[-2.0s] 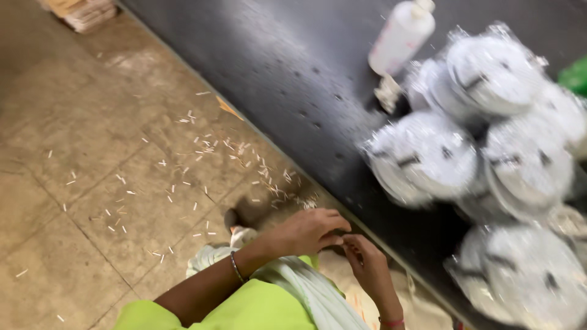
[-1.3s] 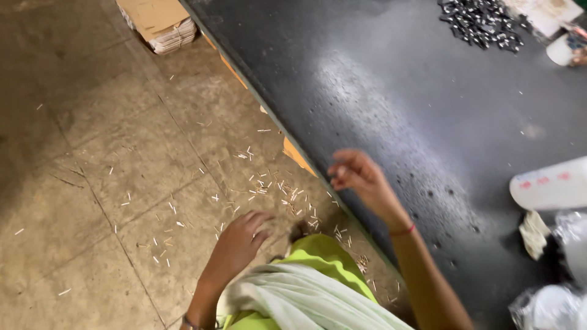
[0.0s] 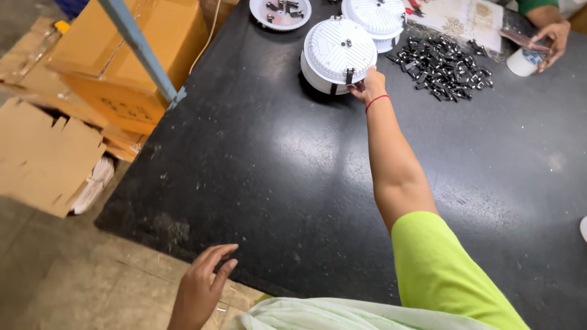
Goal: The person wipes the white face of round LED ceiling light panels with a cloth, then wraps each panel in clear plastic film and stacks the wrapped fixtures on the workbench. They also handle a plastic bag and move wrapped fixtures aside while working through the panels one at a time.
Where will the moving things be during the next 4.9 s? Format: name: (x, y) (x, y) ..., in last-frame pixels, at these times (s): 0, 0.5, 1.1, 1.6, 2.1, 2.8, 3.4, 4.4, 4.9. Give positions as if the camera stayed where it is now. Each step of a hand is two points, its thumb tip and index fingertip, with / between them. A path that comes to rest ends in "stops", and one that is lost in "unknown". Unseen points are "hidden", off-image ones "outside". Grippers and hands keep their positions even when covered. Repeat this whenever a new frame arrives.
round white LED panel: (340, 50) (345, 54) (353, 180) (567, 247) (559, 283) (569, 291) stops
round white LED panel: (323, 77) (325, 77) (330, 182) (424, 229) (458, 250) (488, 270) stops
round white LED panel: hidden hidden (328, 102) (328, 102) (328, 102) (328, 102) (330, 114) (544, 203) (543, 204)
round white LED panel: hidden hidden (334, 60) (334, 60) (334, 60) (334, 60) (334, 60) (383, 135) (451, 174)
left hand: (234, 261)/(233, 245) (237, 236)/(238, 223) (316, 170)/(324, 169) (395, 206)/(396, 206) (426, 244)/(414, 238) (353, 231)/(346, 225) (275, 120)/(270, 114) (346, 143)/(335, 123) (408, 182)/(395, 161)
right hand: (371, 60)/(359, 62) (379, 68)/(374, 64) (387, 175)/(378, 175) outside (558, 329)/(554, 317) (380, 148)/(375, 141) (350, 113)/(350, 109) (496, 211)/(515, 196) outside

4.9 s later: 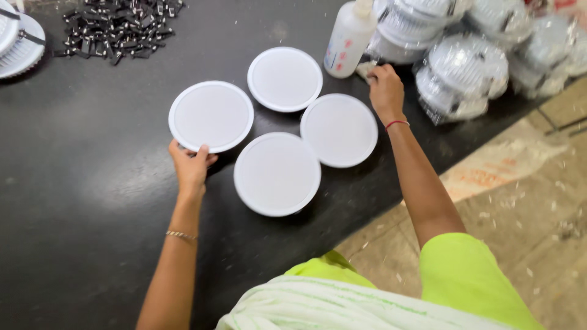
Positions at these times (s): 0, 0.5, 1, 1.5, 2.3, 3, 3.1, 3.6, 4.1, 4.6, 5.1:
round white LED panel: (277, 173) (277, 173) (277, 173) (277, 173) (277, 173) (277, 173) (277, 173) (274, 170) (260, 186) stops
small off-white cloth: (369, 70) (389, 11) (338, 1) outside (359, 67) (341, 56) (338, 54) (322, 44) (269, 177) (278, 153) (235, 215)
white plastic bottle with red symbols: (349, 39) (349, 39) (339, 42) (337, 32) (381, 10) (348, 9) (349, 25) (348, 50) stops
left hand: (204, 147)/(180, 138) (177, 221)/(146, 214) (206, 241)/(182, 235) (207, 248)/(196, 241) (244, 222)/(238, 213) (246, 222)/(241, 213) (247, 221)/(241, 212) (256, 205)/(242, 196) (246, 222)/(223, 197) (252, 224)/(227, 194) (233, 220)/(229, 196)
right hand: (367, 79)/(364, 76) (388, 23)/(390, 14) (343, 5)/outside outside (357, 42)/(355, 51) outside outside (341, 42)/(331, 44) (281, 185)/(264, 167) (284, 162)/(269, 149) (256, 216)/(235, 211)

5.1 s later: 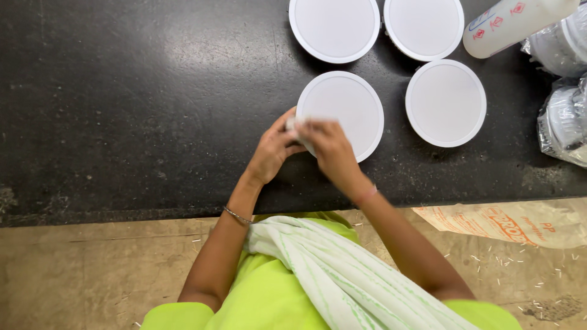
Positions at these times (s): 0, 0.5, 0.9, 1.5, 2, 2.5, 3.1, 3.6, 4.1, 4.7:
round white LED panel: (340, 117) (339, 116) (340, 116) (337, 116) (310, 114) stops
small off-white cloth: (300, 130) (311, 141) (296, 117) (316, 161) (464, 121) (411, 123) (392, 75) (397, 77) (466, 70) (417, 132)
left hand: (296, 134)/(299, 110) (300, 136)/(297, 108) (296, 131)/(296, 108) (298, 134)/(294, 107) (327, 124)/(326, 101) (386, 126)/(379, 98) (388, 126)/(381, 100) (392, 126)/(386, 99) (394, 125)/(387, 99) (382, 120)/(376, 100)
right hand: (316, 143)/(302, 127) (338, 146)/(325, 132) (318, 136)/(305, 120) (331, 177)/(322, 163) (469, 132)/(468, 119) (417, 138)/(410, 124) (404, 90)/(395, 79) (411, 86)/(402, 76) (465, 84)/(461, 69) (426, 145)/(419, 131)

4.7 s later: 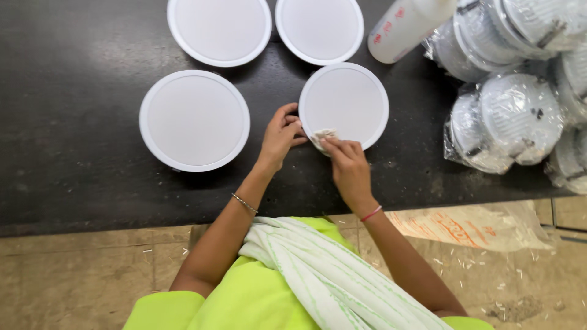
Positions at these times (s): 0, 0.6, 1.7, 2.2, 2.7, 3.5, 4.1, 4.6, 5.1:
round white LED panel: (344, 107) (344, 108) (399, 125) stops
round white LED panel: (319, 24) (319, 24) (317, 87) (313, 97) (315, 93) (317, 89) (318, 23) stops
small off-white cloth: (324, 138) (359, 136) (339, 131) (324, 48) (291, 115) (311, 143) (306, 121) (236, 57) (179, 2)
left hand: (299, 126)/(296, 105) (302, 128)/(298, 99) (297, 119)/(281, 104) (294, 136)/(274, 106) (287, 130)/(274, 106) (292, 117)/(273, 89) (248, 49)/(233, 21) (205, 48)/(202, 40) (218, 60)/(211, 46)
right hand: (335, 152)/(325, 137) (362, 144)/(355, 134) (346, 141)/(341, 127) (327, 74)/(319, 58) (302, 130)/(287, 115) (322, 149)/(314, 138) (314, 125)/(308, 113) (254, 61)/(235, 54) (201, 18)/(182, 9)

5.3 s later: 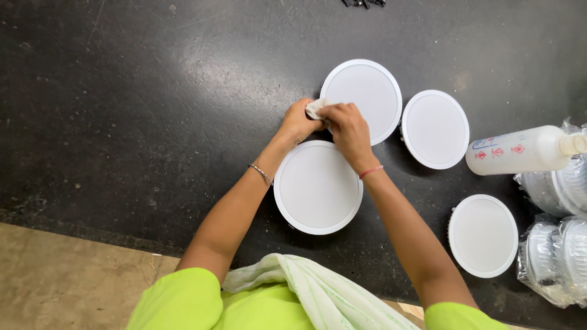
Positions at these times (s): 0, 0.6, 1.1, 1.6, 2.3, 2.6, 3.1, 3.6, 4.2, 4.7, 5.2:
round white LED panel: (361, 102) (362, 102) (361, 102) (360, 103) (360, 103) (357, 102) (327, 87) (343, 87) (346, 90) stops
small off-white cloth: (316, 109) (319, 95) (322, 109) (394, 103) (350, 130) (346, 136) (353, 97) (373, 89) (373, 110) (356, 121) (359, 123)
left hand: (324, 125)/(320, 110) (326, 124)/(321, 109) (325, 127)/(320, 111) (326, 127)/(320, 112) (325, 76)/(320, 71) (333, 65)/(334, 64) (294, 59)/(286, 66) (313, 53)/(300, 64) (313, 53)/(314, 57) (313, 52)/(320, 58) (315, 51)/(321, 59)
right hand: (332, 115)/(321, 107) (334, 108)/(324, 99) (338, 121)/(327, 110) (392, 119)/(387, 106) (360, 141)/(351, 132) (356, 149)/(349, 139) (366, 106)/(358, 98) (380, 98)/(375, 89) (376, 115)/(376, 108) (362, 127)/(364, 120) (368, 127)/(369, 120)

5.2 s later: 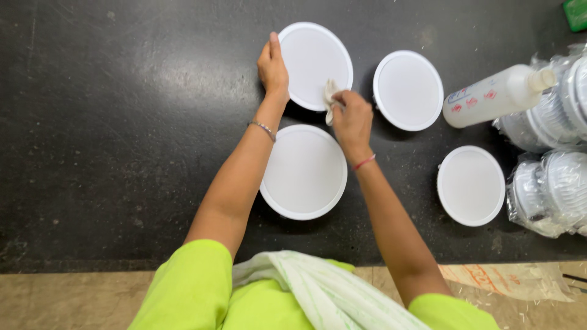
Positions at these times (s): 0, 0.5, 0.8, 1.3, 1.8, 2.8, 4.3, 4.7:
small off-white cloth: (331, 98) (342, 88) (357, 106) (394, 198) (399, 174) (399, 174) hidden hidden
white plastic bag with orange print: (504, 281) (504, 281) (504, 281) (504, 281) (504, 281) (504, 281) (520, 302) (562, 322)
left hand: (273, 33)/(282, 39) (272, 31)/(280, 36) (259, 23)/(274, 30) (191, 67)/(204, 66) (250, 139)/(254, 133) (544, 278)/(545, 274) (541, 306)/(551, 308) (581, 316)/outside
right hand: (341, 101)/(342, 93) (343, 95)/(342, 88) (361, 113)/(359, 103) (399, 201)/(396, 191) (425, 211)/(420, 204) (474, 281)/(472, 275) (488, 280)/(486, 275) (490, 259)/(486, 253)

